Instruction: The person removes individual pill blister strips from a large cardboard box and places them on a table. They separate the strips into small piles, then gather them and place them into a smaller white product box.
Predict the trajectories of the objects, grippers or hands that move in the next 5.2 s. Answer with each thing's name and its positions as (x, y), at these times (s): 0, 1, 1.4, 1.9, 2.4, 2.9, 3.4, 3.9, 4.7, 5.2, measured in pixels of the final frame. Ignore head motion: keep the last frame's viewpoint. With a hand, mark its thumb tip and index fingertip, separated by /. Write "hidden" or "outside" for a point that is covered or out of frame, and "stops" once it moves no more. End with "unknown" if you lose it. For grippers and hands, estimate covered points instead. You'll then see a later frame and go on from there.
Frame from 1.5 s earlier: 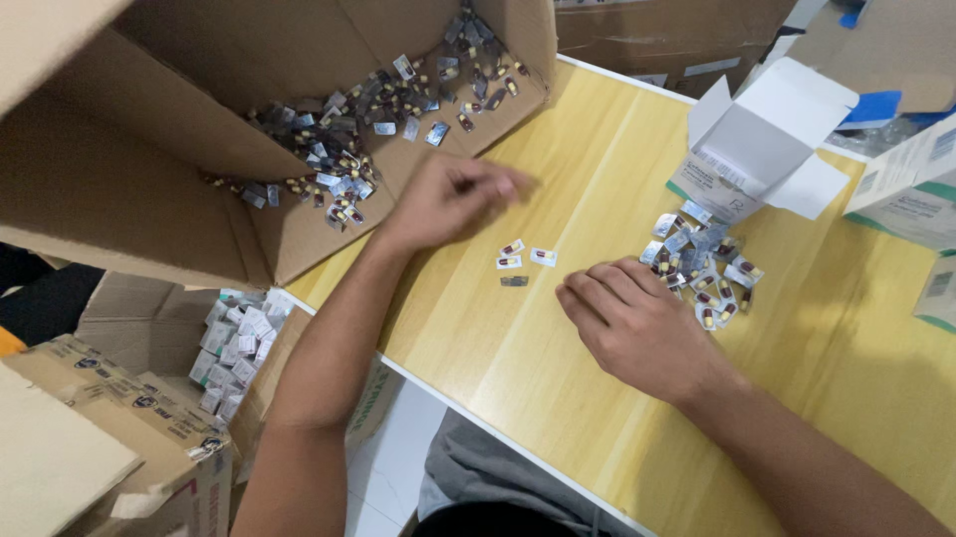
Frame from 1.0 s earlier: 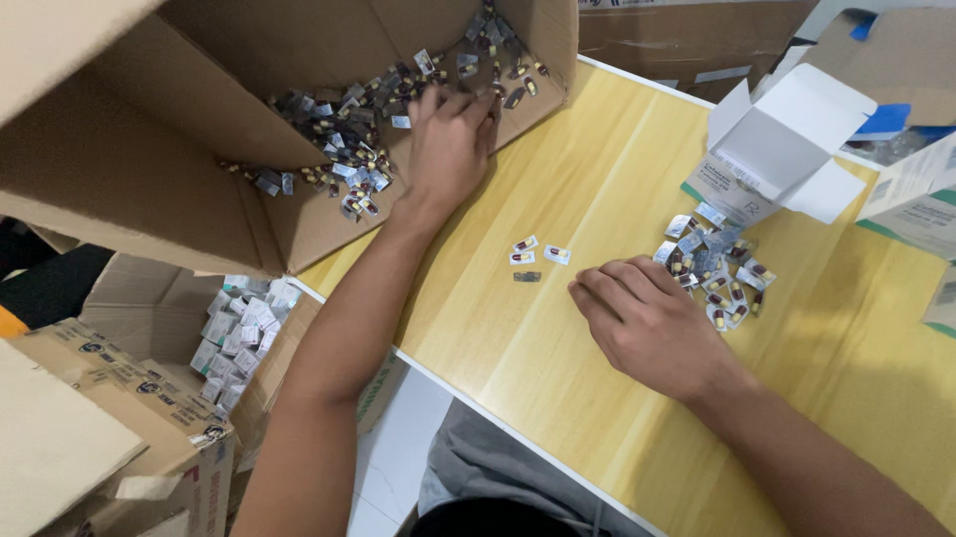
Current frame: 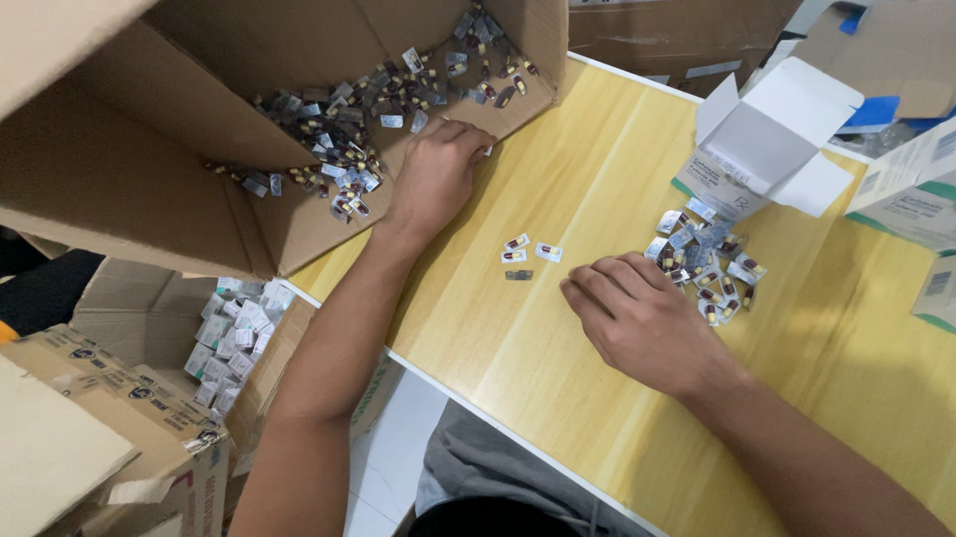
left hand: (480, 155)/(487, 143) (439, 127)/(440, 106) (459, 146)/(465, 133) (526, 250)/(533, 233) (419, 122)/(411, 107) (422, 140)/(422, 133) (512, 227)/(518, 211) (472, 113)/(476, 76) (514, 210)/(527, 203) (498, 295)/(536, 195)

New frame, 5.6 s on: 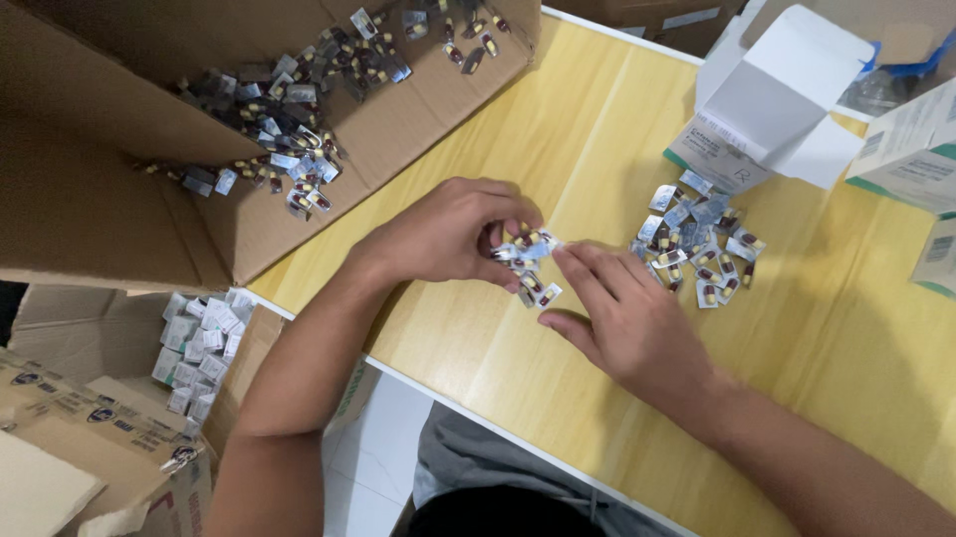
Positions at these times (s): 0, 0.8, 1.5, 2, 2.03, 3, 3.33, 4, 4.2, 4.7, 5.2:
small bunch of capsule blisters: (529, 263) (542, 266) (542, 264) (545, 264) (547, 267) (552, 271) (550, 270) (558, 275) stops
left hand: (511, 292)/(535, 228) (533, 301)/(556, 240) (528, 299)/(557, 228) (519, 295)/(549, 232) (521, 293)/(549, 233) (534, 297)/(551, 249) (535, 301)/(544, 248) (536, 319)/(548, 252) (536, 306)/(549, 254) (541, 284)/(545, 254) (537, 300)/(544, 260)
right hand: (544, 322)/(561, 253) (550, 305)/(565, 231) (557, 297)/(553, 252) (554, 302)/(559, 243) (555, 302)/(559, 244) (556, 304)/(564, 258) (554, 304)/(562, 259) (552, 302)/(559, 249) (552, 300)/(561, 254) stops

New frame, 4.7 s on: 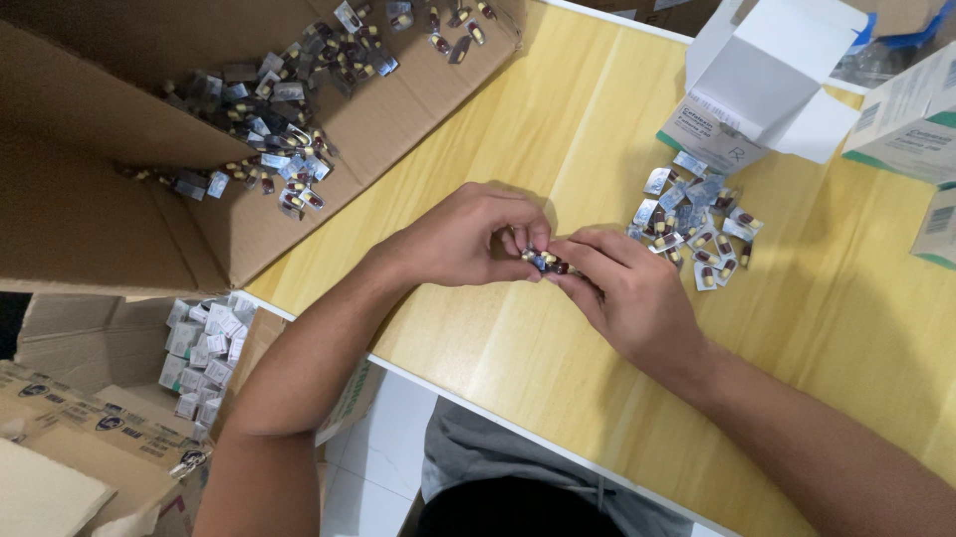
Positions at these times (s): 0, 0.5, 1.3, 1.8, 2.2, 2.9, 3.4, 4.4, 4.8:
small bunch of capsule blisters: (545, 263) (548, 267) (537, 260) (546, 273) (566, 250) (564, 254) (566, 245) (565, 250) (648, 227)
left hand: (534, 276)/(537, 245) (530, 292)/(536, 252) (537, 281)/(535, 241) (543, 289)/(540, 255) (560, 272)/(564, 231) (558, 279)/(557, 235) (561, 269)/(564, 226) (529, 166)/(507, 179) (546, 188)/(521, 185)
right hand: (551, 281)/(552, 246) (547, 284)/(554, 251) (571, 286)/(552, 249) (575, 297)/(567, 262) (596, 274)/(591, 239) (596, 278)/(595, 246) (601, 272)/(596, 234) (562, 267)/(555, 235) (620, 247)/(646, 181)

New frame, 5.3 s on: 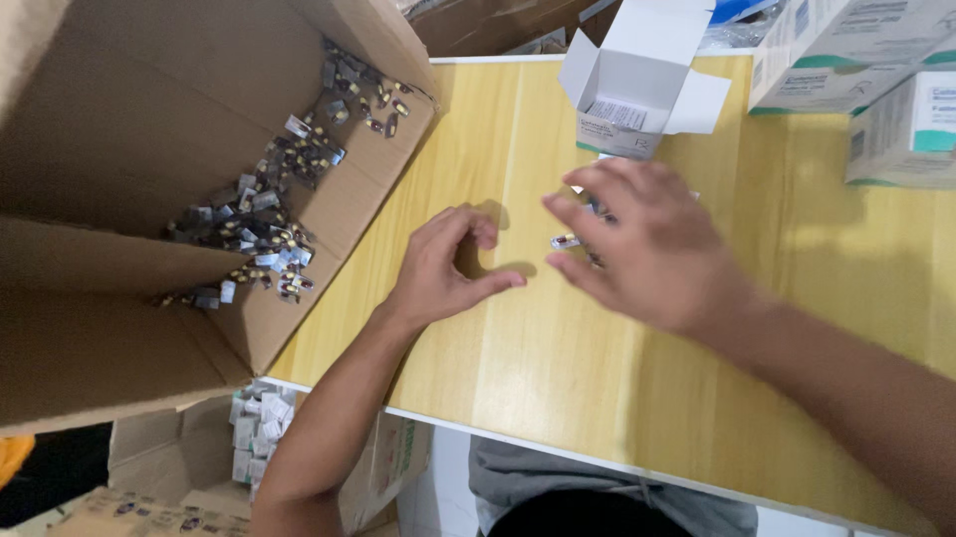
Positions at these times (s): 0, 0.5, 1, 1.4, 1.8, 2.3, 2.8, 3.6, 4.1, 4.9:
large pile of capsule blisters: (615, 216) (620, 213) (619, 233) (622, 250) (623, 253) (616, 249) (599, 257) (564, 244) (618, 239) (618, 239)
left hand: (520, 283)/(489, 235) (603, 295)/(574, 149) (616, 320)/(602, 160) (623, 315)/(606, 171) (622, 316)/(625, 186) (622, 308)/(616, 182) (588, 301)/(599, 156) (468, 162)/(464, 143) (368, 134)/(352, 113) (405, 170)/(397, 172)
right hand: (555, 261)/(555, 203) (622, 291)/(671, 162) (633, 266)/(647, 177) (647, 271)/(635, 192) (650, 294)/(639, 213) (614, 269)/(624, 194) (603, 314)/(620, 187) (534, 256)/(520, 213) (499, 267)/(482, 222) (444, 278)/(439, 239)

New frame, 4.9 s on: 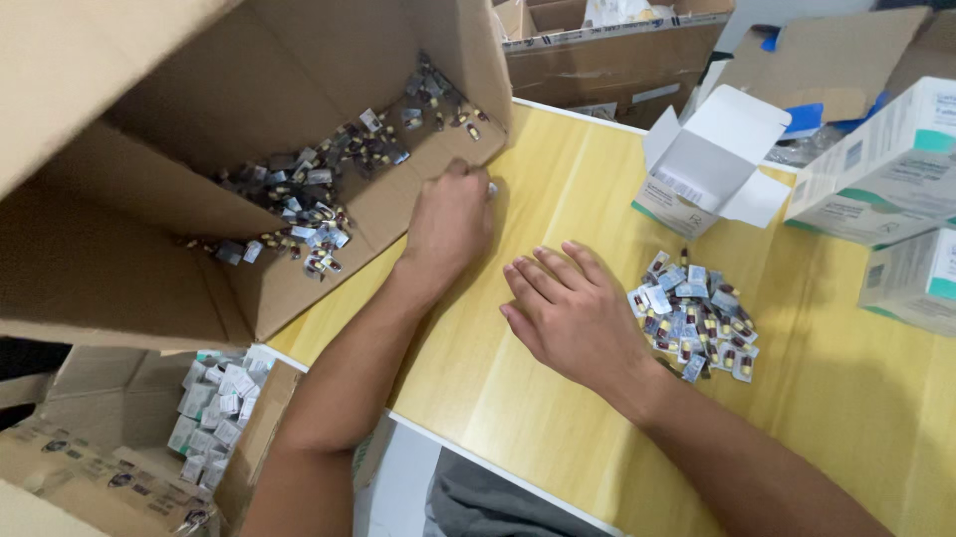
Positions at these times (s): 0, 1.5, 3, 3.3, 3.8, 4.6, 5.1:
silver-blue capsule blister: (491, 188) (539, 260) (539, 260) (539, 260) (528, 242) stops
white capsule blister: hidden (491, 196) (520, 238) (515, 247) stops
left hand: (490, 192)/(481, 192) (493, 200)/(492, 186) (511, 237)/(520, 227) (555, 278)/(555, 225) (534, 248)/(534, 235) (478, 164)/(478, 141) (508, 166)/(475, 103)
right hand: (507, 308)/(513, 268) (518, 292)/(520, 265) (557, 269)/(545, 234) (612, 243)/(610, 217) (554, 276)/(550, 267) (543, 278)/(531, 233) (519, 297)/(516, 238)

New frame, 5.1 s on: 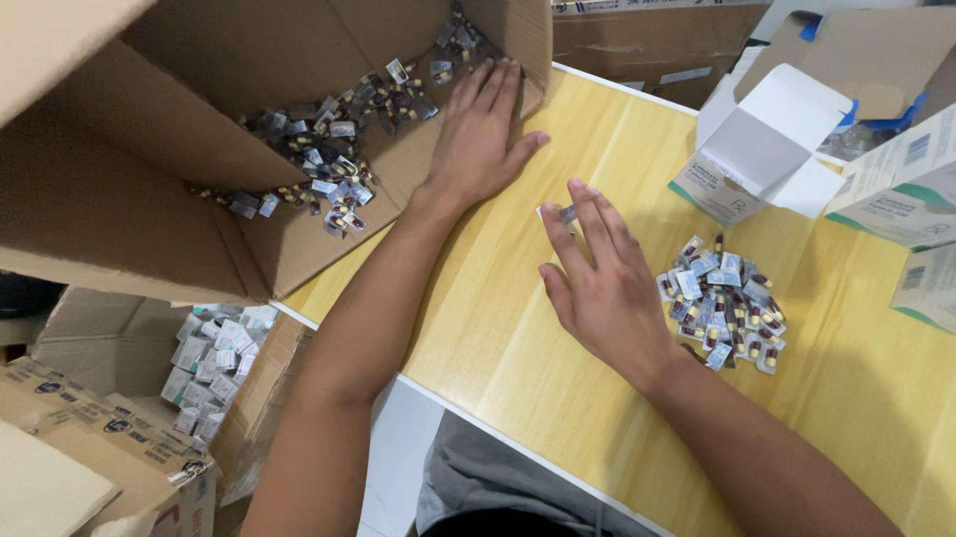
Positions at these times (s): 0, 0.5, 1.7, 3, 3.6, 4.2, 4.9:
maroon and yellow capsule blister: (512, 109) (515, 122) (551, 181) (552, 186) (555, 205) stops
left hand: (539, 136)/(512, 65) (535, 129)/(511, 84) (542, 182)/(553, 167) (553, 193)/(553, 169) (549, 237)/(551, 199) (541, 199)/(543, 154) (423, 111)/(433, 99)
right hand: (545, 270)/(549, 208) (544, 274)/(544, 211) (605, 238)/(606, 187) (582, 245)/(588, 195) (575, 249)/(580, 201) (567, 247)/(584, 191) (567, 245)/(582, 189)

